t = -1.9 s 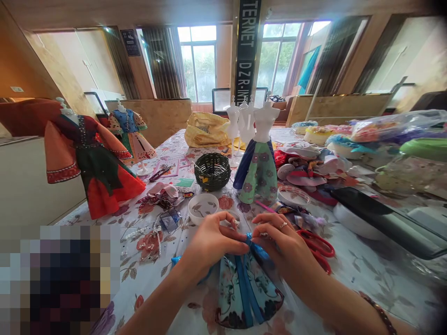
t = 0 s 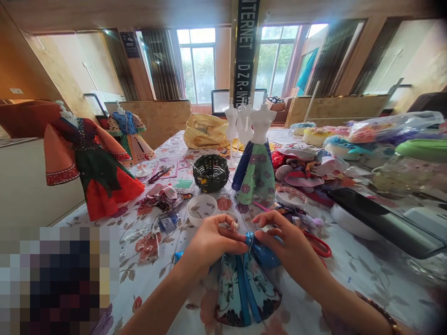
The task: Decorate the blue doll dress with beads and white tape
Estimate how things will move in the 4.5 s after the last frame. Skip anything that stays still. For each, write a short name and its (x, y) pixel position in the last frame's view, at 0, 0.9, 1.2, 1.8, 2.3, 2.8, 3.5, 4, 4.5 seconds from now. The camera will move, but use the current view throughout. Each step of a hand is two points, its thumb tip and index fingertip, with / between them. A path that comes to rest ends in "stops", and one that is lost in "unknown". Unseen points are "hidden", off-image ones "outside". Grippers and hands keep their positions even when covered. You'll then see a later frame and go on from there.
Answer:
blue floral doll dress: (242, 276) (243, 279) (243, 278) (240, 271) (234, 272) (238, 273) stops
white tape roll: (202, 208) (202, 208) (202, 208) (202, 208) (204, 205) (249, 211) (253, 224) (255, 218) (252, 211)
left hand: (253, 251)/(235, 231) (254, 251)/(235, 232) (251, 248)/(235, 229) (226, 216)/(214, 211) (212, 215)/(209, 209) (253, 229)/(228, 214) (258, 234)/(226, 217) (261, 237)/(228, 219) (259, 230)/(228, 229)
right hand: (256, 229)/(260, 229) (253, 233)/(255, 235) (256, 232)/(257, 238) (251, 236)/(248, 241) (234, 276)/(232, 278) (258, 226)/(260, 211) (266, 240)/(253, 236) (275, 237)/(256, 232) (277, 221)/(273, 218)

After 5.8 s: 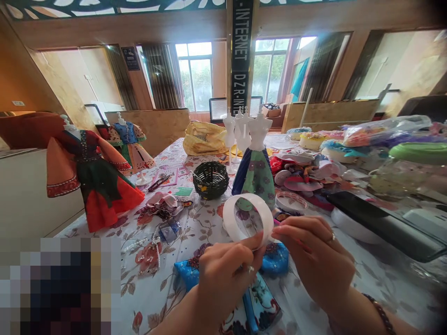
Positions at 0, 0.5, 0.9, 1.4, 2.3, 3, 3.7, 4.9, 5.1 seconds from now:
left hand: (260, 246)/(252, 270) (260, 260)/(261, 284) (261, 253)/(260, 282) (258, 250)/(260, 281) (256, 245)/(256, 273) (260, 255)/(261, 280) (261, 256)/(260, 279) (259, 256)/(260, 281) (264, 250)/(259, 278)
right hand: (280, 229)/(275, 233) (281, 229)/(277, 235) (285, 227)/(279, 239) (282, 230)/(280, 240) (275, 225)/(270, 222) (278, 228)/(276, 235) (276, 227)/(276, 224) (281, 227)/(277, 239) (284, 227)/(280, 238)

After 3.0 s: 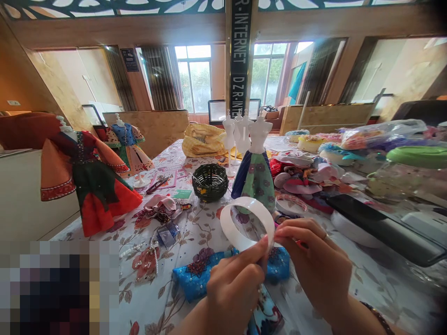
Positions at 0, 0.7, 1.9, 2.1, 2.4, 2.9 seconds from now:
left hand: (262, 261)/(264, 287) (263, 262)/(262, 287) (261, 263)/(263, 289) (266, 257)/(261, 286) stops
right hand: (280, 233)/(278, 240) (278, 232)/(278, 229) (283, 232)/(279, 244) (285, 232)/(282, 244) (291, 237)/(281, 245) (290, 239)/(281, 249)

